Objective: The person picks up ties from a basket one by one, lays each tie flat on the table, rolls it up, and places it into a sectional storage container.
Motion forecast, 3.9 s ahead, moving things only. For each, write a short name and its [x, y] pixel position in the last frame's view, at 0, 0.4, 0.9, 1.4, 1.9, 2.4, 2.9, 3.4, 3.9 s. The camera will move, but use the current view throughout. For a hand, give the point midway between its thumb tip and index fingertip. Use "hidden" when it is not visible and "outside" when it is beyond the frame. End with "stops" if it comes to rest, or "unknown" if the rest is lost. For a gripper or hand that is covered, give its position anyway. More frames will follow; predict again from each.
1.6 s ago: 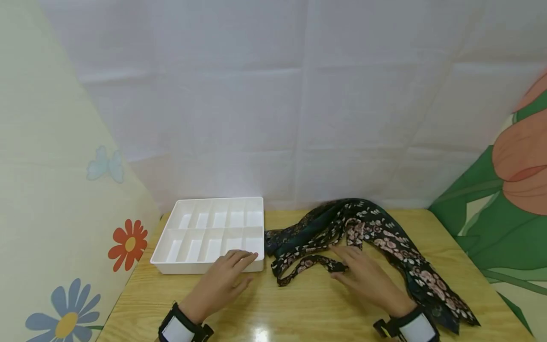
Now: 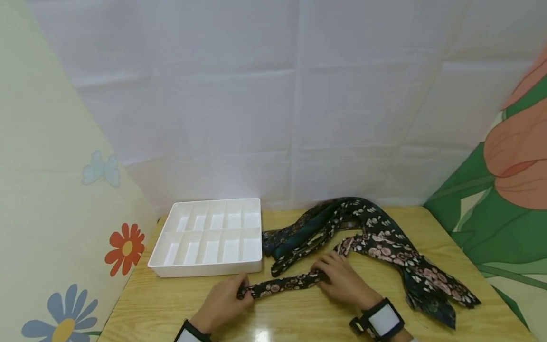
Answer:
black tie with pink flowers: [346, 247] [323, 271] [323, 276] [315, 282] [310, 277] [307, 280] [304, 282] stops
left hand: [260, 295] [245, 291] [228, 286] [219, 282] [205, 280] [195, 285] [186, 283] [177, 281] [177, 284]
right hand: [326, 277] [335, 273] [347, 271] [374, 277] [394, 275] [410, 270] [425, 271] [409, 287] [392, 274]

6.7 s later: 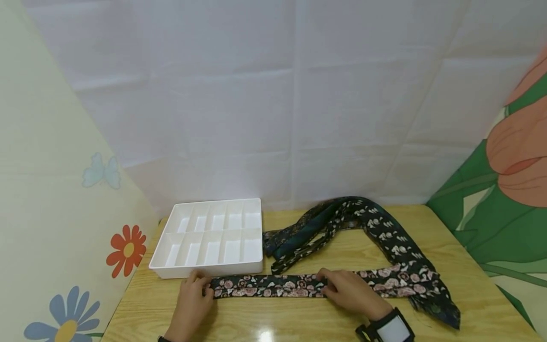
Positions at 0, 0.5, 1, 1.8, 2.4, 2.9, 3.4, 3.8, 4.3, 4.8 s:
black tie with pink flowers: [308, 286] [333, 284] [326, 285] [322, 286] [319, 286] [315, 287] [312, 288] [310, 288] stops
left hand: [221, 286] [224, 298] [227, 297] [229, 295] [240, 299] [240, 299] [242, 298] [245, 298] stops
right hand: [329, 289] [298, 291] [264, 295] [236, 299] [239, 297] [242, 297] [247, 297] stops

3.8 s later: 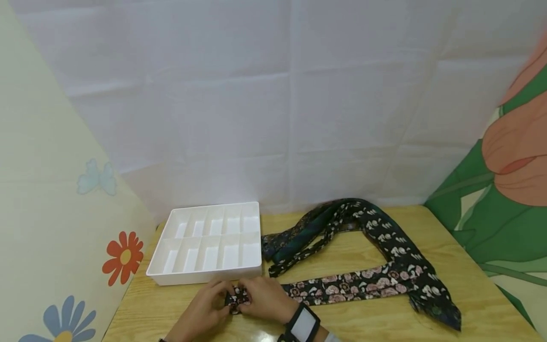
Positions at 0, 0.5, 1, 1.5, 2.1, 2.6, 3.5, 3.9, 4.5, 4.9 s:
left hand: [244, 303] [246, 302] [246, 304] [249, 303] [253, 302] [252, 303] [256, 301] [257, 300] [262, 299] [266, 298]
right hand: [246, 299] [247, 301] [248, 302] [249, 302] [253, 301] [255, 302] [258, 301] [260, 299] [264, 297] [265, 297]

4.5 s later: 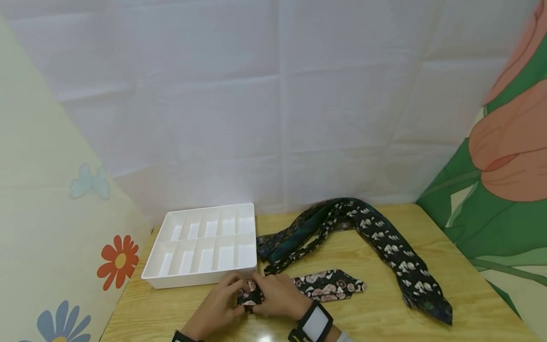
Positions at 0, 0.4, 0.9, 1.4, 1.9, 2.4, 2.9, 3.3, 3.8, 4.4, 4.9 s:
black tie with pink flowers: [304, 285] [304, 285] [304, 285] [256, 296] [257, 296] [259, 296] [260, 297] [260, 298] stops
left hand: [259, 299] [262, 298] [262, 299] [265, 297] [268, 300] [271, 300] [272, 299] [272, 300] [273, 301] stops
right hand: [260, 297] [261, 297] [263, 295] [266, 296] [268, 299] [269, 299] [269, 299] [269, 301] [271, 300] [273, 302] [276, 302]

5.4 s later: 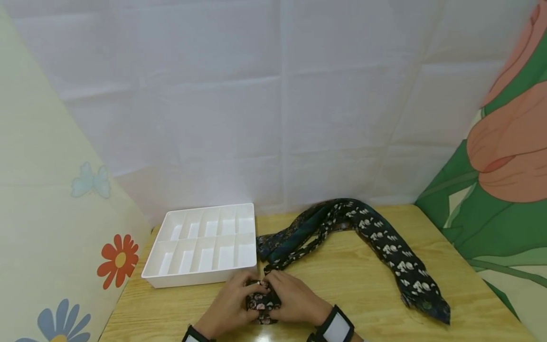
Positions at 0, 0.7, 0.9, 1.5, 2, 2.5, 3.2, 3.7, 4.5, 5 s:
black tie with pink flowers: [263, 302] [264, 303] [265, 303] [266, 301] [265, 297] [262, 290] [259, 283] [218, 254] [198, 246] [202, 247]
left hand: [277, 302] [278, 303] [279, 304] [273, 292] [275, 286] [274, 284] [272, 281] [233, 251] [210, 246] [215, 248]
right hand: [276, 301] [276, 302] [276, 302] [276, 303] [274, 297] [272, 291] [270, 286] [268, 253] [263, 248] [263, 248]

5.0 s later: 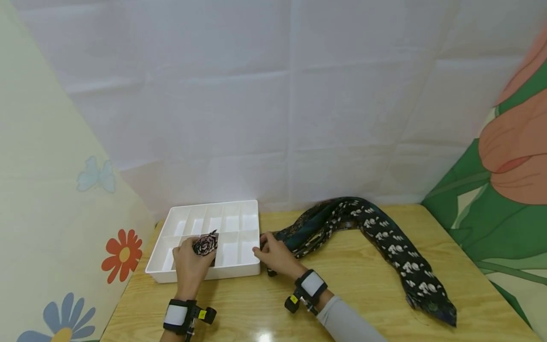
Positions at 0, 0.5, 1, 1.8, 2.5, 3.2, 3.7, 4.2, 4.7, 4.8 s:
black tie with white flowers: [351, 205] [351, 205] [351, 205] [351, 205] [349, 215] [351, 234] [324, 258] [308, 271] [297, 281] [296, 283]
left hand: [218, 245] [217, 247] [220, 247] [215, 249] [280, 278] [242, 278] [208, 285] [190, 287] [179, 286] [175, 285]
right hand: [266, 246] [266, 246] [266, 246] [268, 249] [283, 279] [315, 269] [347, 256] [370, 260] [395, 270] [399, 273]

